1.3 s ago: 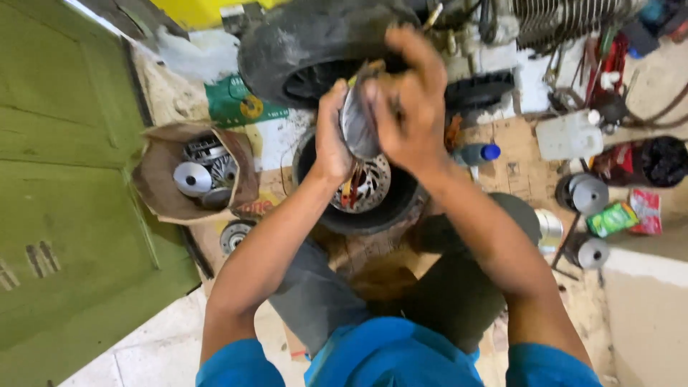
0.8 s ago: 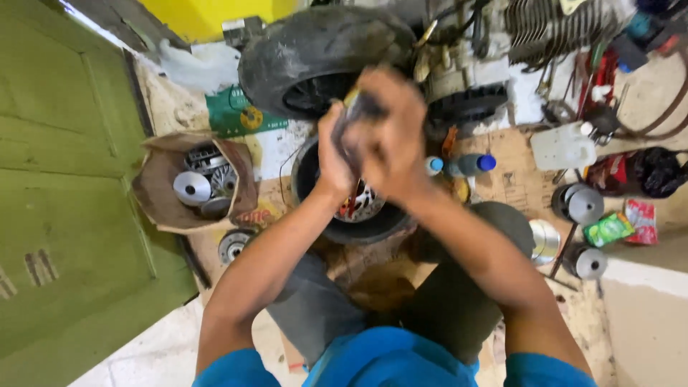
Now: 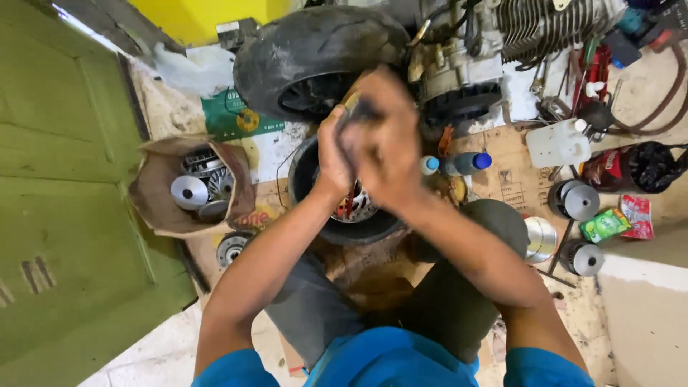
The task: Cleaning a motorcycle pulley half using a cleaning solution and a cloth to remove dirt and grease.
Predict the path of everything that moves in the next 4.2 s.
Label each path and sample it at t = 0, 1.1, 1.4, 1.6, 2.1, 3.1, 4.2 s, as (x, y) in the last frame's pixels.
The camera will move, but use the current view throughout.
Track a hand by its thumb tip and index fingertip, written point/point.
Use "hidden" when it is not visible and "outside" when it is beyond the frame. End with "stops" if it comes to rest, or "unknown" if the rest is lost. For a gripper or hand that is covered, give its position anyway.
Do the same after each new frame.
silver metal pulley half: (353, 131) (362, 131) (360, 131) (360, 130) (352, 138) (362, 132) (335, 119)
dark brown abrasive cloth: (363, 115) (377, 86) (377, 85) (382, 79) (362, 122) (375, 98) (400, 131)
left hand: (342, 109)/(346, 122) (337, 112)/(366, 81) (332, 120)/(367, 83) (333, 116)/(360, 78) (335, 119)/(356, 137) (338, 106)/(374, 83) (288, 110)/(333, 63)
right hand: (353, 134)/(357, 133) (382, 84)/(377, 79) (381, 84)/(382, 83) (383, 81)/(386, 91) (350, 141)/(354, 138) (382, 89)/(385, 88) (397, 106)/(400, 114)

